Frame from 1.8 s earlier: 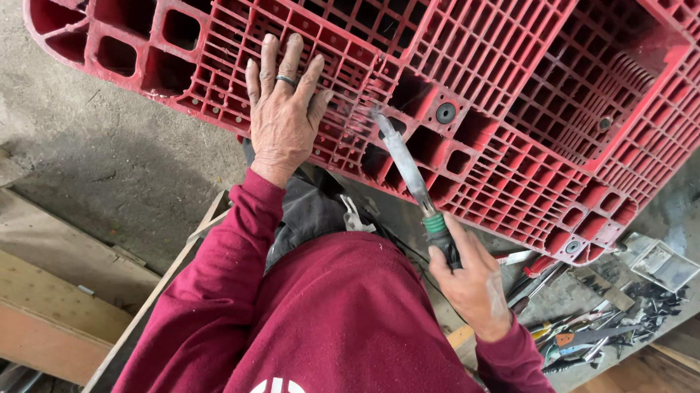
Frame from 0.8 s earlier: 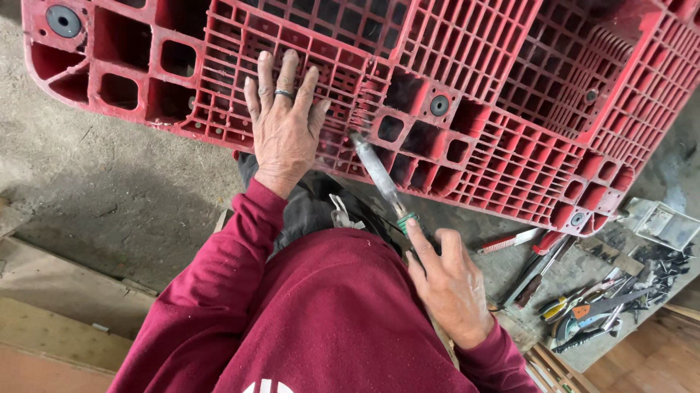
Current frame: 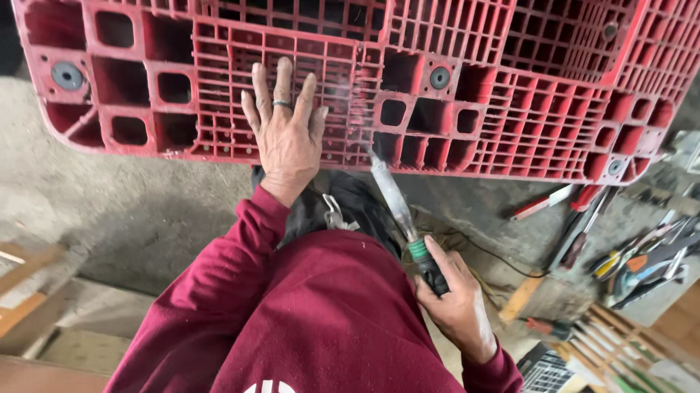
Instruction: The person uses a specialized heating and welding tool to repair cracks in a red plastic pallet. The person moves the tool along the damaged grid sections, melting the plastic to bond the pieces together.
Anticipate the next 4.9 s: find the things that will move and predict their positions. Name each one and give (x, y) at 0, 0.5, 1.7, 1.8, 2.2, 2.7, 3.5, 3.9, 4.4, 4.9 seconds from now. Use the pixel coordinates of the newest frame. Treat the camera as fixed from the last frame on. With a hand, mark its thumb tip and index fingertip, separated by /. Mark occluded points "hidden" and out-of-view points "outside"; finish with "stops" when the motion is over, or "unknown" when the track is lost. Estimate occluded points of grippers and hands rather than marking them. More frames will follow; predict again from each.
green-handled plastic welding iron: (406, 224) (382, 210) (366, 207) (366, 205) (363, 205) (364, 204) (366, 202) (367, 202) (369, 205) (423, 209)
left hand: (323, 109)/(311, 75) (323, 108)/(316, 76) (320, 110)/(318, 96) (320, 110)/(317, 97) (320, 111)/(317, 99) (319, 109)/(316, 95) (319, 107)/(316, 95) (319, 108)/(317, 95) (322, 108)/(317, 95) (314, 99)/(315, 87)
right hand: (420, 277)/(428, 236) (389, 262)/(414, 235) (372, 255)/(384, 234) (371, 256)/(384, 233) (367, 253)/(378, 231) (369, 253)/(381, 231) (374, 255)/(383, 229) (376, 256)/(384, 230) (380, 259)/(389, 234) (414, 261)/(412, 240)

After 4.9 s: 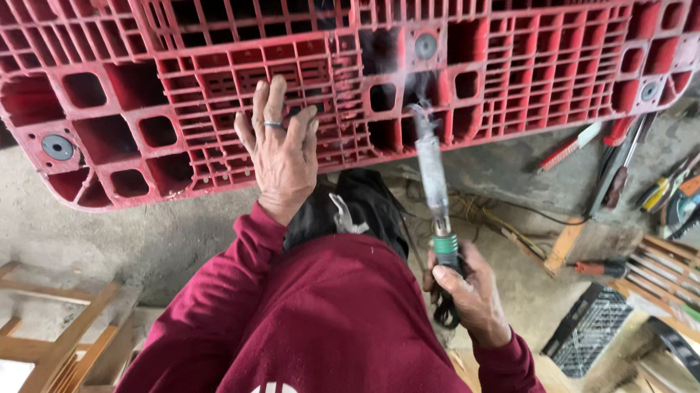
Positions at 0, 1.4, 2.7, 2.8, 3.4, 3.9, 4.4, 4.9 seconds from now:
green-handled plastic welding iron: (441, 214) (399, 214) (409, 197) (411, 197) (408, 202) (400, 220) (401, 215) (400, 211)
left hand: (313, 122)/(312, 110) (313, 119)/(310, 109) (315, 118)/(310, 107) (314, 119)/(309, 106) (328, 121)/(320, 106) (318, 119)/(317, 104) stops
right hand: (438, 270)/(435, 247) (415, 255)/(411, 235) (440, 244)/(425, 204) (443, 245)/(426, 203) (436, 244)/(423, 207) (426, 261)/(410, 234) (423, 256)/(413, 228) (415, 260)/(418, 220)

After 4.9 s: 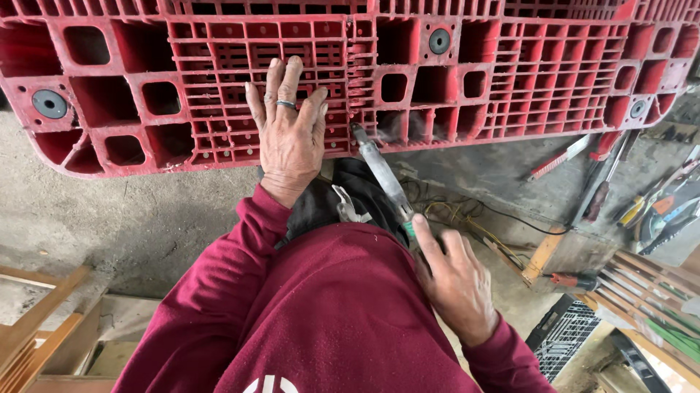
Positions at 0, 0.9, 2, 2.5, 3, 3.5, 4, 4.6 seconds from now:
green-handled plastic welding iron: (402, 205) (405, 210) (415, 216) (399, 216) (399, 211) (392, 207) (394, 201) (403, 193)
left hand: (323, 109)/(323, 92) (325, 107)/(324, 93) (323, 106)/(321, 90) (325, 103)/(324, 90) (334, 131)/(323, 81) stops
right hand: (415, 255)/(421, 215) (428, 253)/(422, 219) (432, 264)/(437, 219) (414, 271)/(425, 224) (410, 258)/(429, 228) (404, 264)/(417, 230) (408, 254)/(420, 222) (421, 244)/(432, 209)

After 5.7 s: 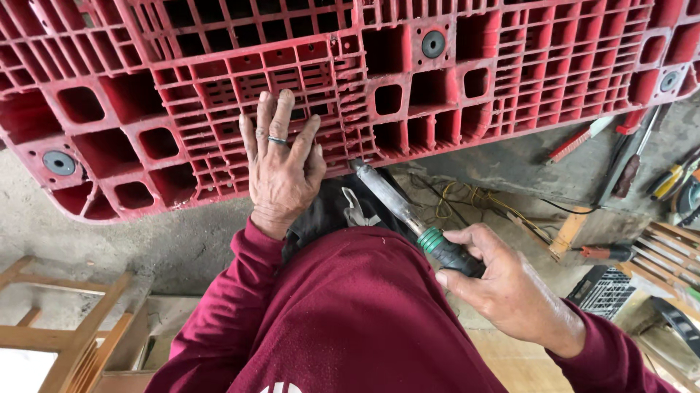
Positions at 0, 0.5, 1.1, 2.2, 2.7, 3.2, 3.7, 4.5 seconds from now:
green-handled plastic welding iron: (416, 224) (433, 234) (423, 242) (420, 235) (429, 231) (428, 230) (427, 235) (435, 241)
left hand: (315, 146)/(316, 117) (310, 143)/(317, 116) (319, 135)/(318, 113) (320, 135)/(317, 114) (320, 131)/(317, 111) stops
right hand: (443, 277)/(447, 240) (461, 288)/(466, 246) (446, 287)/(433, 281) (448, 271)/(427, 270) (437, 282)/(445, 243) (443, 276)/(455, 238) (444, 285)/(455, 240) (446, 288)/(458, 247)

